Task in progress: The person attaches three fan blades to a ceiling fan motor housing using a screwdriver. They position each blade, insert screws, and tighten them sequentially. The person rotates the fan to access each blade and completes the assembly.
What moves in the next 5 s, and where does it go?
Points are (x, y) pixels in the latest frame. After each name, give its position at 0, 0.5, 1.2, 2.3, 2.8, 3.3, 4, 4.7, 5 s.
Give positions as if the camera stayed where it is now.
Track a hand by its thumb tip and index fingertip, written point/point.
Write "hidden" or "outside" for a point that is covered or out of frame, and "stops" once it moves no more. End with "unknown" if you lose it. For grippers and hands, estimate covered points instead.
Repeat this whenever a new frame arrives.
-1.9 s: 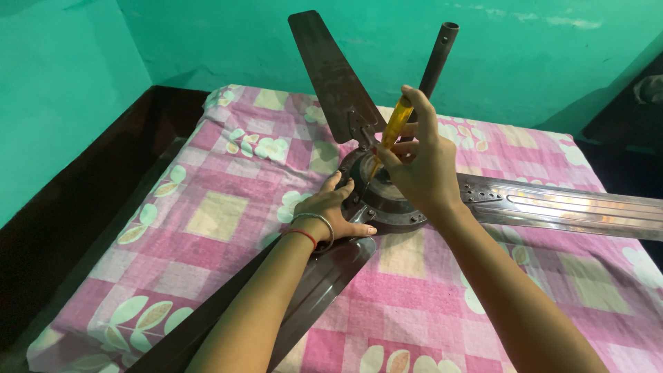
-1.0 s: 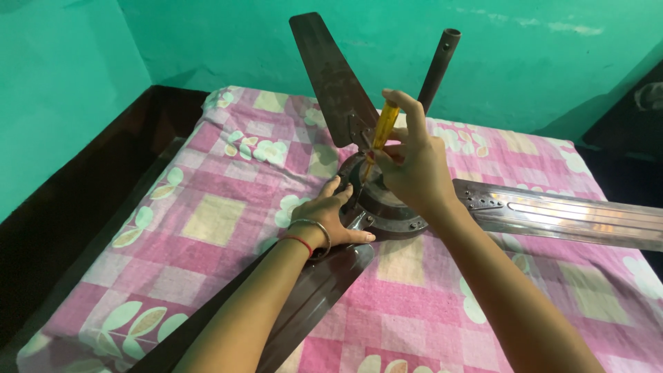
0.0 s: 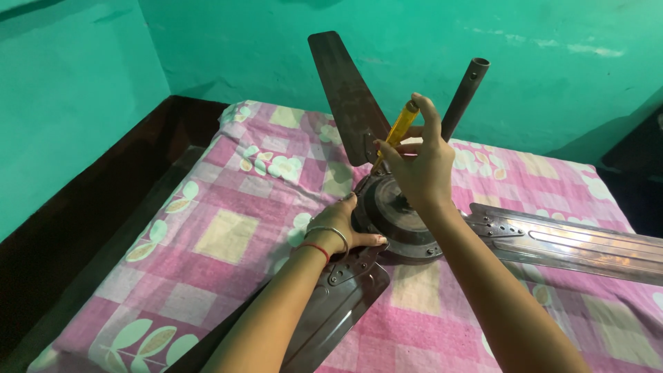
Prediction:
yellow-handled screwdriver: (395, 138) (395, 136) (367, 132) (367, 150) (381, 108) (392, 112) stops
brown three-blade ceiling fan: (402, 216) (402, 213) (402, 214) (417, 219) (407, 215) stops
left hand: (383, 246)/(352, 194) (382, 245)/(351, 193) (382, 245)/(349, 191) (380, 156)/(363, 109) (394, 111)/(379, 51) (404, 114)/(400, 61) (409, 117)/(407, 64) (408, 116)/(406, 63) (406, 116)/(399, 72)
right hand: (379, 144)/(418, 95) (381, 144)/(419, 96) (362, 144)/(366, 90) (434, 149)/(495, 115) (409, 180)/(417, 166) (396, 185)/(401, 179) (397, 191)/(406, 176) (400, 190)/(409, 181) (398, 186)/(410, 171)

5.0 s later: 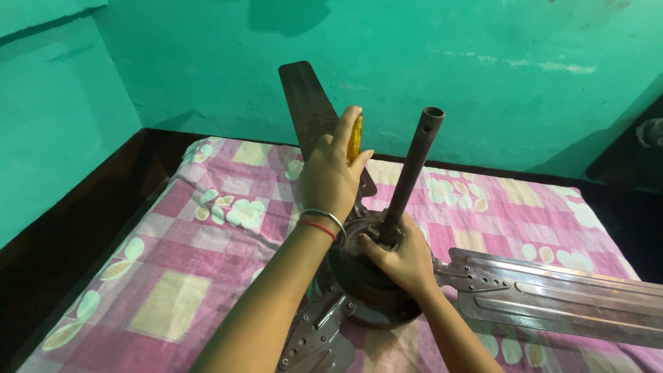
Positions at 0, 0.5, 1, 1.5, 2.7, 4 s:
yellow-handled screwdriver: (353, 155) (353, 149) (363, 145) (370, 149) (302, 83) (450, 181)
left hand: (367, 157)/(353, 111) (368, 145)/(359, 94) (372, 144)/(360, 91) (377, 148)/(370, 96) (319, 72)/(252, 19) (423, 180)/(412, 204)
right hand: (363, 238)/(377, 217) (355, 248)/(393, 217) (357, 245)/(384, 218) (357, 245)/(382, 221) (382, 266)/(416, 230) (451, 180)/(486, 136)

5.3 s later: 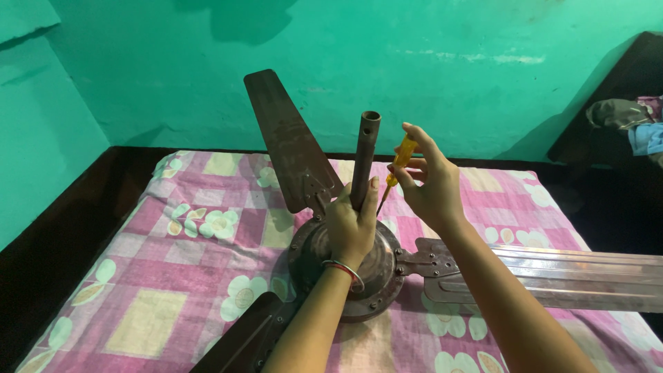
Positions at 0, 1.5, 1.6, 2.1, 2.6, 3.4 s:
yellow-handled screwdriver: (397, 169) (409, 354) stops
left hand: (377, 182)/(374, 197) (307, 363)/(309, 300) (296, 359)/(304, 299) (338, 304)/(299, 298) (310, 278)/(315, 358) (334, 260)/(325, 339)
right hand: (393, 168)/(406, 126) (454, 339)/(453, 287) (469, 325)/(449, 289) (454, 311)/(463, 314) (440, 267)/(453, 345) (439, 245)/(445, 312)

